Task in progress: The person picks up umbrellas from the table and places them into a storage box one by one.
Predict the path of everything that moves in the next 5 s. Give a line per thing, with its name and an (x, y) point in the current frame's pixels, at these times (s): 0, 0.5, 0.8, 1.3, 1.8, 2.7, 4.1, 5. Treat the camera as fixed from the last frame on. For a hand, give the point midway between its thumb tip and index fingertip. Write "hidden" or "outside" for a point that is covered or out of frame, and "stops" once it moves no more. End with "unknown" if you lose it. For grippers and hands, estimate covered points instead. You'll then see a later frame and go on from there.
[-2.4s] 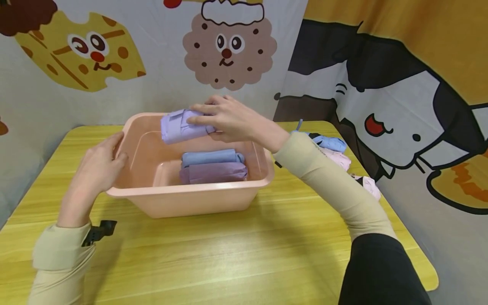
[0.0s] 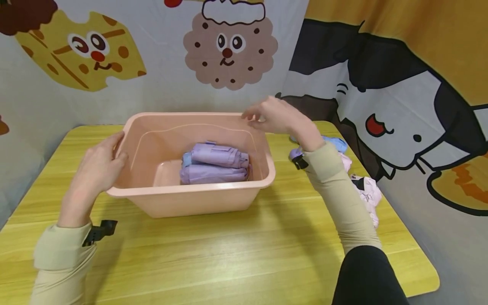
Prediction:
lavender umbrella with black stripes: (297, 156) (297, 156) (315, 166) (311, 166) (309, 166) (302, 153) (293, 131) (280, 105)
right hand: (247, 122) (311, 145) (318, 162) (313, 167) (313, 166) (309, 157) (304, 140) (296, 124)

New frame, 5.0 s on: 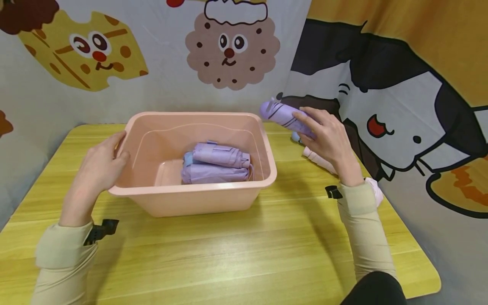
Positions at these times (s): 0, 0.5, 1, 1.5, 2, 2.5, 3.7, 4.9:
lavender umbrella with black stripes: (290, 118) (279, 114) (260, 113) (238, 115) (217, 121) (199, 137) (199, 158) (221, 177)
right hand: (298, 125) (289, 119) (271, 117) (247, 120) (226, 123) (204, 139) (213, 152) (315, 135)

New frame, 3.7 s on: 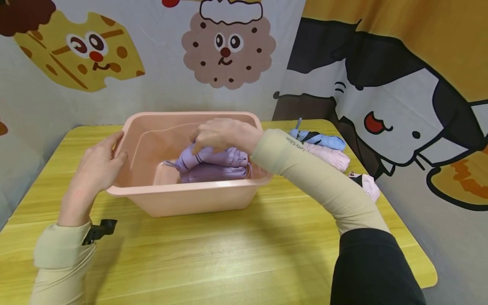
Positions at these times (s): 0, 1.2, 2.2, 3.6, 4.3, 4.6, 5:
lavender umbrella with black stripes: (195, 156) (218, 175) stops
plain pink folded umbrella: (327, 157) (327, 157) (319, 157) (305, 145) (292, 124) (288, 114) hidden
right hand: (209, 149) (311, 132) (322, 158) (310, 148) (303, 136) (302, 131) (298, 126)

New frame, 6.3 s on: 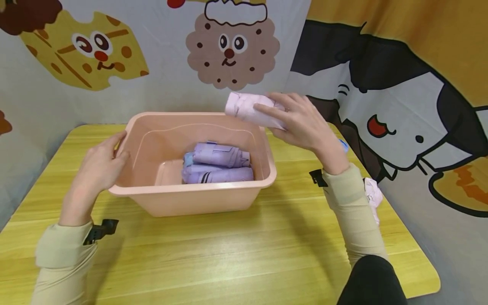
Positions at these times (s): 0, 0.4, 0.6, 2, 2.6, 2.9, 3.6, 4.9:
plain pink folded umbrella: (257, 110) (242, 111) (233, 115) (200, 154) (206, 160) (211, 161) stops
blue umbrella with black stripes: (344, 146) (344, 146) (344, 146) (344, 146) (344, 146) (344, 146) (344, 146) (312, 141)
right hand: (265, 118) (248, 119) (237, 121) (198, 155) (206, 160) (220, 150) (300, 117) (322, 145)

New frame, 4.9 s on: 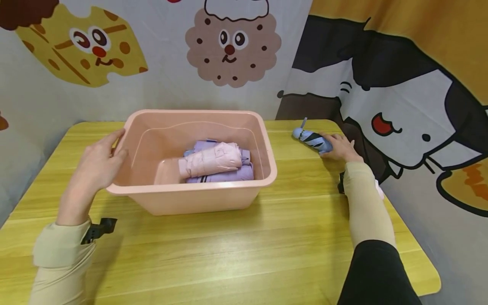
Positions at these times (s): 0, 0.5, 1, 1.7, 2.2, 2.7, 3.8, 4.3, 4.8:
blue umbrella with black stripes: (313, 140) (313, 140) (311, 139) (305, 133) (300, 125) (293, 115) (263, 102) (234, 111) (216, 122)
right hand: (323, 143) (322, 143) (321, 142) (313, 135) (308, 128) (303, 119) (275, 106) (245, 114) (224, 124)

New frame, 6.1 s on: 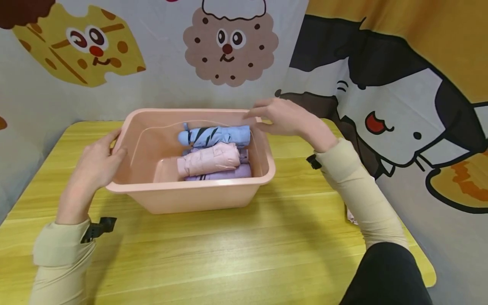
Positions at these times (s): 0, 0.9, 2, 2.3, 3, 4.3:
pink umbrella with black lining: (352, 216) (352, 216) (354, 197) (352, 194) (344, 183) (315, 133)
right hand: (252, 125) (358, 176) (353, 186) (351, 183) (343, 172) (309, 130)

